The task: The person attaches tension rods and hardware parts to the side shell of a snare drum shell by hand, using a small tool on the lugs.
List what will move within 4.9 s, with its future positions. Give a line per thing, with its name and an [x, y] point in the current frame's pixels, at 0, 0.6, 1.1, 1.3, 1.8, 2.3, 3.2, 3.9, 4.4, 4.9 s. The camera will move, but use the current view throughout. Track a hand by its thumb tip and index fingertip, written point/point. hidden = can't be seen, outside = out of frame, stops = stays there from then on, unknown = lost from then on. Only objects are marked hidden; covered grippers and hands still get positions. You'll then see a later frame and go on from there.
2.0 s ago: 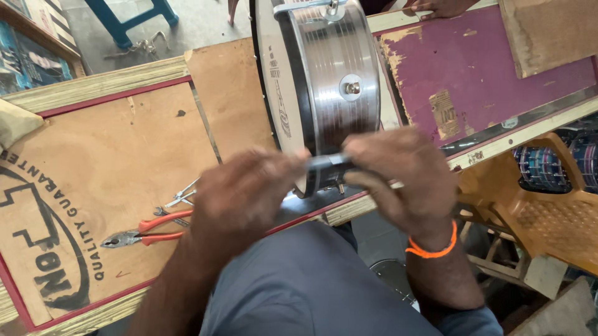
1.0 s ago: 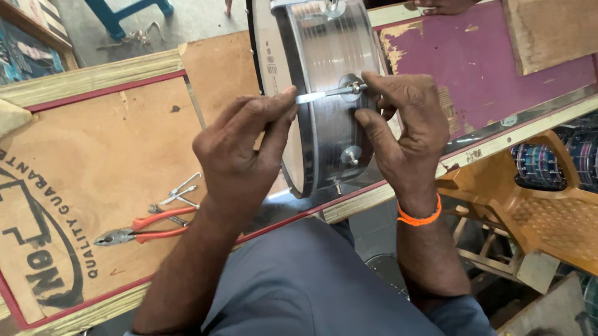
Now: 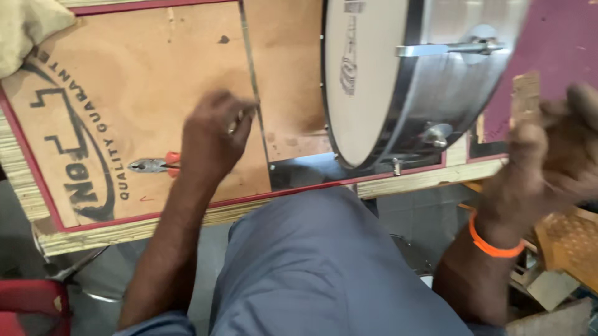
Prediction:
chrome snare drum: [420, 75] [420, 75] [420, 75] [420, 75] [420, 75] [403, 84] [397, 84] [420, 76] [424, 71] [424, 54]
metal hooked tension rod: [444, 49] [444, 49] [444, 49] [444, 49] [444, 49] [412, 68] outside [463, 11] [465, 6] [457, 7]
small chrome tension nut: hidden hidden hidden hidden [510, 187] [574, 15] hidden [515, 25] [511, 25] [500, 29]
left hand: [248, 114]/[253, 106] [281, 183]/[278, 164] [319, 213]/[311, 194] [336, 216]/[321, 196] [323, 127]/[312, 108] [354, 101]/[345, 50] [362, 44]/outside [388, 48]/outside [401, 59]/outside [391, 54]/outside
right hand: [524, 122]/[566, 98] [406, 196]/[414, 190] [334, 252]/[344, 232] [343, 244]/[364, 234] [471, 167]/[476, 158] [501, 27]/[495, 5] outside [484, 31]/[499, 9] [468, 34]/[489, 10] [468, 30]/[493, 7]

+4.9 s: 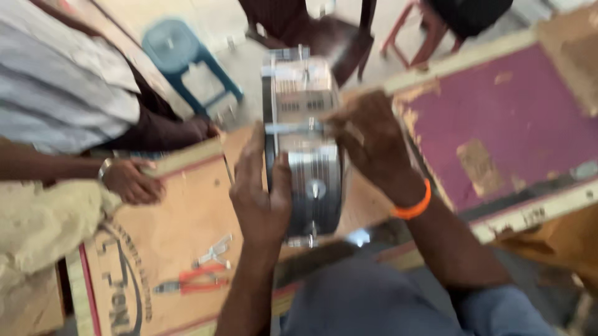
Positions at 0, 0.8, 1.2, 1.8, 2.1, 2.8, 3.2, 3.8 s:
chrome snare drum: [303, 149] [313, 165] [307, 166] [303, 157] stops
metal hooked tension rod: [290, 128] [286, 137] [283, 140] [281, 130] [281, 127] [282, 130] stops
small chrome tension nut: [332, 128] [325, 133] [320, 135] [318, 128] [315, 126] [313, 130] stops
right hand: [326, 131]/[331, 117] [326, 145]/[328, 116] [322, 156]/[327, 119] [362, 128]/[324, 108] [362, 131]/[324, 116] [347, 133]/[319, 131] [359, 128]/[323, 112] [362, 144]/[366, 145]

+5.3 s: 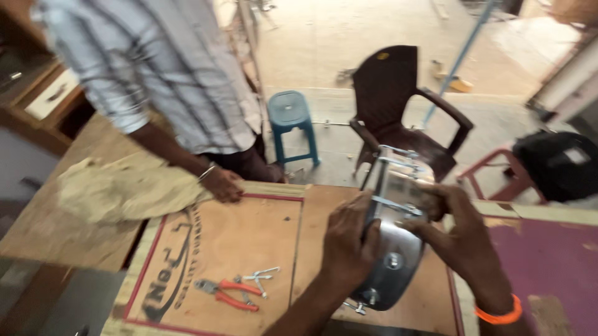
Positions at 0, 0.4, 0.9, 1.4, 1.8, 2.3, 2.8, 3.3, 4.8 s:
metal hooked tension rod: [392, 204] [393, 206] [392, 206] [393, 207] [394, 206] [398, 203] [405, 205] [407, 208] [397, 189]
small chrome tension nut: [416, 212] [417, 214] [414, 214] [417, 214] [419, 212] [421, 206] [434, 209] [432, 211] [421, 196]
left hand: [376, 223]/[367, 192] [377, 223]/[368, 193] [378, 225]/[368, 195] [378, 226]/[367, 195] [380, 226]/[369, 194] [383, 225]/[370, 193] [390, 226]/[379, 193] [391, 231]/[381, 196] [393, 239]/[373, 250]
right hand: [408, 222]/[425, 197] [413, 226]/[423, 211] [416, 219]/[425, 217] [416, 221]/[431, 216] [417, 220]/[432, 213] [425, 218]/[430, 205] [433, 220]/[447, 212] [430, 215]/[442, 216] [456, 276]/[468, 258]

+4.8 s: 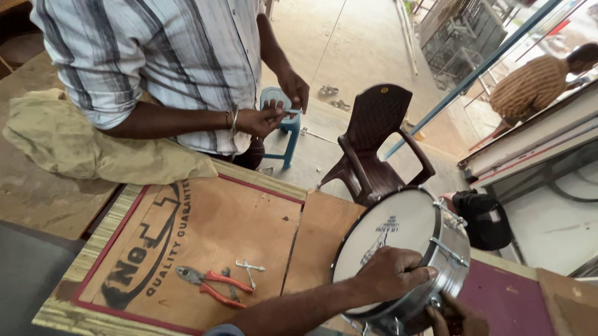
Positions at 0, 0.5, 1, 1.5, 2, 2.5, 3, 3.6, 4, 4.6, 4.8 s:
chrome snare drum: [402, 261] [399, 277] [408, 276] [415, 267] [413, 265] [408, 261] [410, 264] [408, 280] stops
metal hooked tension rod: [249, 266] [249, 266] [249, 266] [249, 266] [249, 266] [261, 268] [301, 236] [412, 267] [415, 270] [410, 270] [409, 272]
small chrome tension nut: [261, 269] [261, 269] [261, 269] [261, 269] [261, 269] [270, 269] [307, 234] hidden hidden hidden hidden
left hand: [432, 272]/[403, 276] [432, 242]/[428, 251] [427, 238]/[419, 259] [400, 307]/[380, 290] [396, 309]/[382, 305] [259, 268]/[261, 257] [300, 242]/[299, 240] [406, 273]/[409, 263] [406, 272]/[408, 263] [407, 279]/[397, 263] [399, 277]/[390, 265]
right hand: [434, 306]/[445, 292] [446, 273]/[455, 276] [425, 285]/[445, 270] [443, 277]/[450, 270] [448, 280]/[452, 280] [445, 281]/[451, 277] [432, 276]/[448, 257] [417, 271]/[422, 270] [413, 274]/[422, 265] [411, 277]/[416, 269] [411, 278]/[415, 270]

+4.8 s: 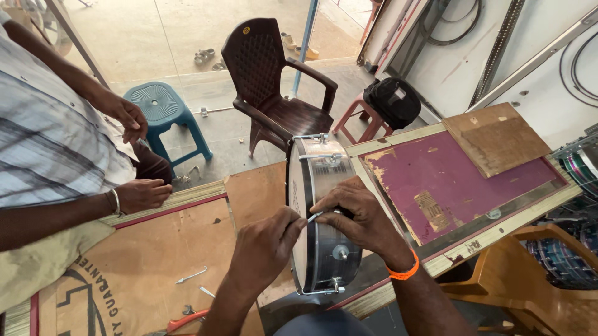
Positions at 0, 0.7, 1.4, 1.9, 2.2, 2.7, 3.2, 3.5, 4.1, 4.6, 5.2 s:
metal hooked tension rod: [311, 218] [317, 219] [308, 228] [310, 231] [310, 229] [308, 233] [304, 233] [306, 235] [308, 232] stops
left hand: [307, 227]/[294, 222] [310, 230]/[301, 225] [319, 242]/[300, 224] [317, 239]/[302, 227] [312, 239]/[301, 222] [295, 240]/[308, 228] [288, 228]/[292, 238] [301, 245]/[292, 242] [297, 243]/[290, 235] [299, 245]/[292, 234] [294, 241]/[294, 235]
right hand: [316, 223]/[316, 212] [324, 223]/[324, 210] [333, 218]/[328, 210] [333, 219]/[328, 213] [332, 219]/[328, 214] [332, 222]/[326, 216] [328, 230]/[327, 221] stops

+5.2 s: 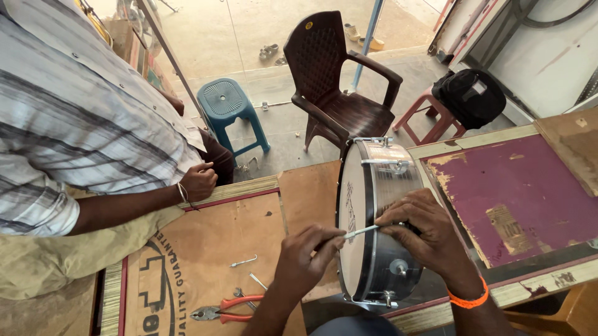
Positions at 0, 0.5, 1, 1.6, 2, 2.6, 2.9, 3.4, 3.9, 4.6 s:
metal hooked tension rod: [360, 231] [361, 229] [354, 232] [357, 229] [361, 233] [344, 218] [361, 208] [376, 208] [376, 205] [377, 216]
small chrome tension nut: hidden hidden hidden hidden [402, 225] [408, 203] [415, 187] [419, 184] [413, 187] hidden
left hand: [340, 238]/[341, 232] [344, 241]/[342, 233] [341, 242]/[332, 237] [336, 230]/[335, 237] [342, 241]/[347, 234] [319, 228]/[320, 219] [340, 213]/[339, 202] [350, 211]/[352, 199] [352, 210]/[354, 199] [359, 225]/[357, 214]
right hand: [380, 231]/[381, 221] [379, 230]/[379, 220] [376, 231]/[376, 220] [380, 228]/[378, 224] [384, 229]/[381, 224] [407, 206]/[401, 196] [414, 192]/[408, 180] [420, 189]/[413, 178] [415, 189]/[409, 180] [398, 203]/[397, 196]

